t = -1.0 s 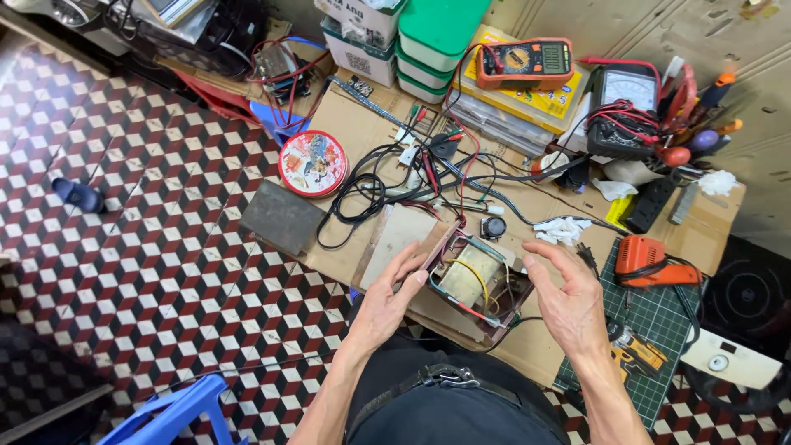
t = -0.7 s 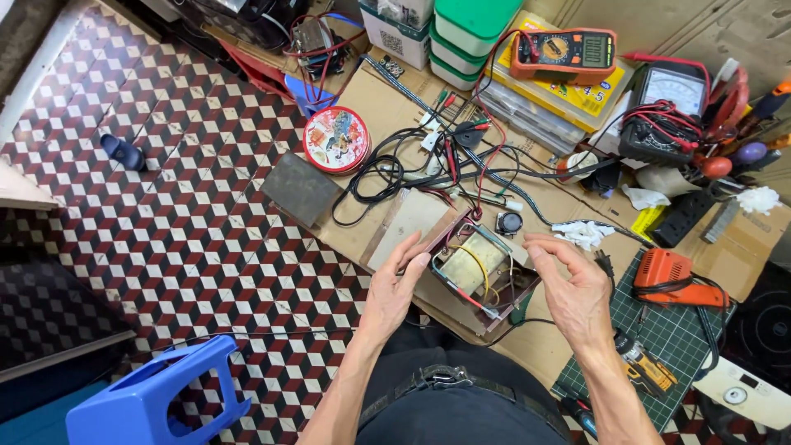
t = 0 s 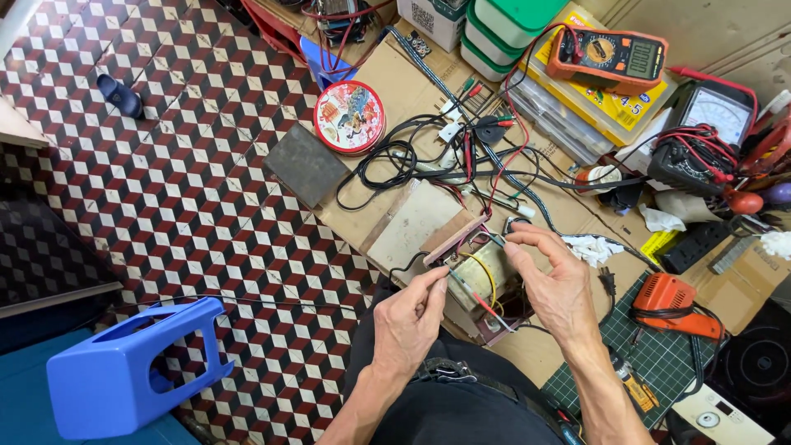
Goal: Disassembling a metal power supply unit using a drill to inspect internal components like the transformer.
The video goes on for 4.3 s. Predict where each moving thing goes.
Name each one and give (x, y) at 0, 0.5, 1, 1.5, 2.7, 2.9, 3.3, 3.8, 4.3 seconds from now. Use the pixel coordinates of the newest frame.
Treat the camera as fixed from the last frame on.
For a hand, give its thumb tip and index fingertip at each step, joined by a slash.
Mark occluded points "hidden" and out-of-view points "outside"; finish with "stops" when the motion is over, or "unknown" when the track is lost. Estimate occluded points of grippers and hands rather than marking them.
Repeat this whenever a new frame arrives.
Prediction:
open metal power supply unit with transformer: (477, 279) (483, 278) (485, 273) (488, 269) (479, 271) (479, 271) (486, 269) (484, 269) (481, 258)
left hand: (442, 283)/(443, 268) (468, 273)/(466, 249) (472, 266)/(469, 243) (473, 268)/(468, 240) (410, 274)/(410, 273) (419, 275)/(404, 257) (415, 250)/(414, 240) (412, 251)/(416, 242) (426, 265)/(431, 261)
right hand: (510, 251)/(510, 242) (510, 252)/(512, 244) (509, 252)/(511, 247) (508, 254)/(510, 249) (523, 220)/(512, 219) (534, 235)/(521, 235) (550, 255)/(538, 250) (555, 275)/(547, 266) (546, 286)/(554, 265)

